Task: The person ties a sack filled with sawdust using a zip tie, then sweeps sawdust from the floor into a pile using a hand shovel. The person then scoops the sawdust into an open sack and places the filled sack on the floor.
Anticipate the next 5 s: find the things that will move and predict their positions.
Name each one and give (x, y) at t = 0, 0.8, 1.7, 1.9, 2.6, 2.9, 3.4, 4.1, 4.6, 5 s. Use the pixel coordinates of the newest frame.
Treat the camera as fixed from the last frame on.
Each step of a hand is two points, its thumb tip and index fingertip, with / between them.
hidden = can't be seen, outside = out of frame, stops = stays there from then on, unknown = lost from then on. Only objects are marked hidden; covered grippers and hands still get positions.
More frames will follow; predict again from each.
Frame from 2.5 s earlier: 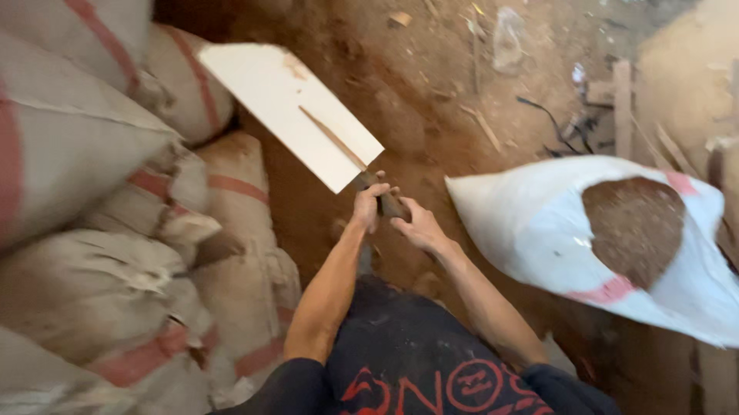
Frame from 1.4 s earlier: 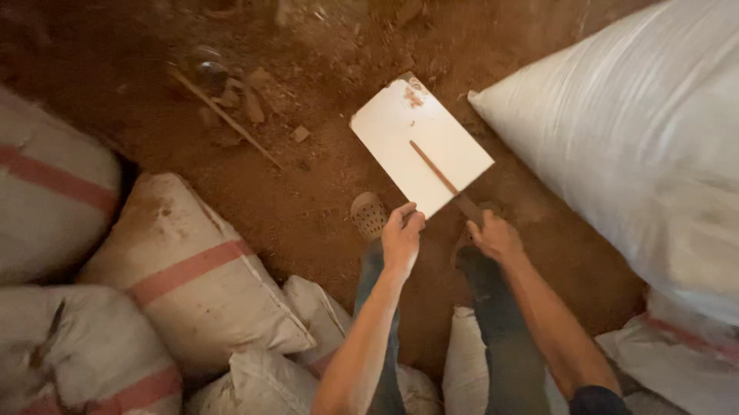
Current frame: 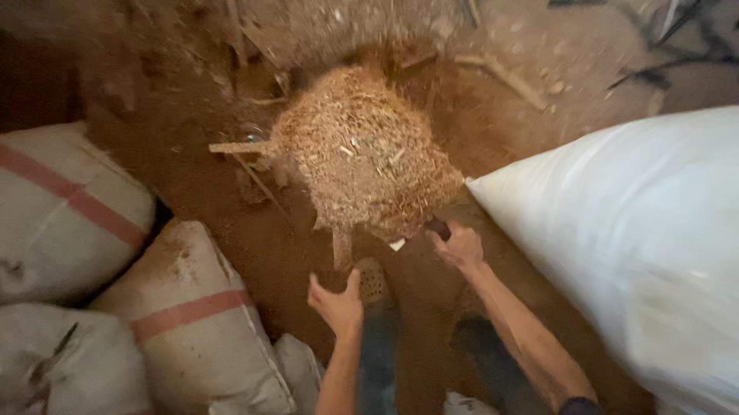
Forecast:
white-bladed hand shovel with wooden handle: (387, 184) (481, 247) outside outside outside outside outside (467, 348) (424, 238) (407, 214)
open white sack of sawdust with red stripe: (641, 242) (641, 242) (641, 242) (641, 242) (664, 202) (661, 208) (691, 259) outside stops
flat wooden stick: (342, 233) outside hidden hidden hidden hidden hidden hidden hidden hidden
left hand: (354, 273)/(313, 276) outside/(18, 287) outside outside outside outside outside outside (433, 333)/(428, 320) (375, 278)/(374, 273)
right hand: (428, 235)/(446, 230) (535, 391)/(555, 367) outside outside outside outside outside outside (456, 283)/(474, 280) (435, 248)/(449, 238)

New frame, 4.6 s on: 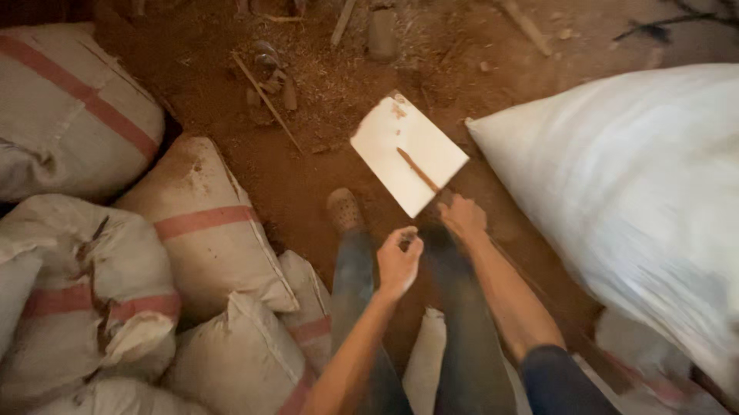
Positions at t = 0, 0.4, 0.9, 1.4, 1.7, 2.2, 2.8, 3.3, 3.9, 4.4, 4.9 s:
white-bladed hand shovel with wooden handle: (417, 166) (403, 148) (336, 88) (349, 97) (367, 136) (504, 277) outside outside outside outside outside
open white sack of sawdust with red stripe: (635, 190) (635, 190) (635, 190) (635, 190) (635, 190) (635, 190) (635, 190) (653, 145) (637, 148) (620, 143) (661, 203)
left hand: (417, 238)/(414, 229) (370, 198)/(370, 195) (333, 185)/(333, 184) (356, 216)/(353, 213) (361, 268)/(355, 258) (428, 359)/(417, 343) outside outside (716, 409)/(716, 396) outside outside
right hand: (441, 206)/(456, 206) (425, 182)/(439, 174) (345, 115)/(361, 108) (384, 147)/(395, 139) (422, 202)/(432, 186) (584, 369)/(599, 342) outside outside outside outside outside

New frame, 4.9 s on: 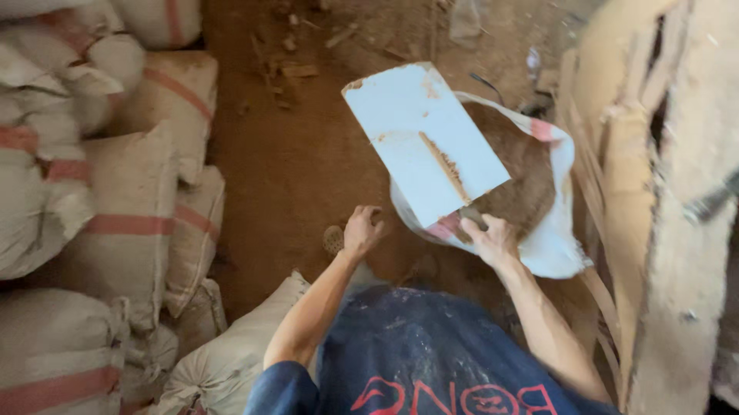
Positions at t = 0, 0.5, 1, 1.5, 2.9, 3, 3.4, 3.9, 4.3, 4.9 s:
white-bladed hand shovel with wooden handle: (436, 158) (352, 145) (355, 152) (364, 175) (358, 105) (353, 103) (345, 69) (393, 75) (478, 188) (515, 221)
open white sack of sawdust with red stripe: (508, 184) (508, 184) (508, 184) (508, 184) (508, 184) (508, 184) (508, 184) (508, 184) (508, 184) (472, 166)
left hand: (379, 221)/(377, 209) (257, 198)/(254, 193) (289, 126)/(289, 123) (339, 114)/(340, 116) (333, 81)/(333, 80) (334, 63)/(334, 62) (285, 27)/(283, 24) (301, 87)/(300, 83) (331, 182)/(327, 171) (434, 220)/(423, 198)
right hand: (463, 221)/(474, 220) (342, 159)/(354, 171) (345, 125)/(356, 138) (360, 144)/(365, 157) (361, 80)/(371, 82) (355, 77)/(365, 81) (343, 33)/(354, 43) (403, 81)/(415, 91) (469, 225)/(476, 220) (548, 279)/(556, 271)

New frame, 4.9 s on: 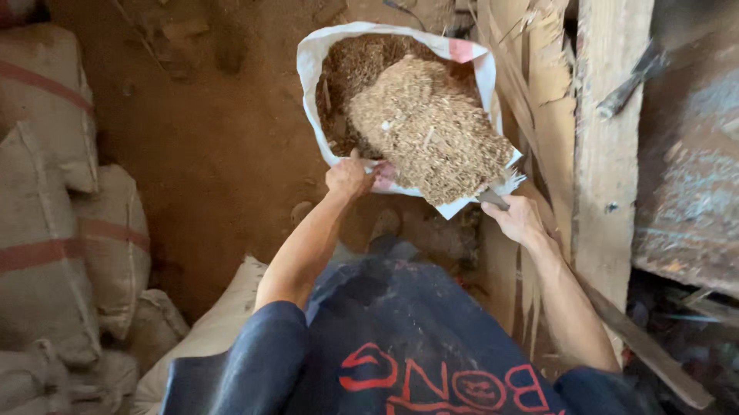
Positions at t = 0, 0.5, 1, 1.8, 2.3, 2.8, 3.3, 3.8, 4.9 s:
white-bladed hand shovel with wooden handle: (453, 156) (512, 159) (557, 200) (453, 259) (430, 204) stops
left hand: (368, 175)/(352, 155) (367, 180)/(362, 181) (382, 194)/(378, 183) (404, 251)/(397, 240) (389, 267)/(380, 259) (362, 252)/(349, 248) (338, 226)/(326, 219) (344, 335)/(345, 329) (346, 379)/(355, 351)
right hand: (483, 209)/(490, 199) (588, 204)/(607, 201) (598, 284)/(628, 288) (516, 301)/(519, 298) (495, 230)/(499, 223) (472, 268)/(475, 263) (405, 218)/(403, 206) (349, 208)/(336, 213) (379, 226)/(372, 220)

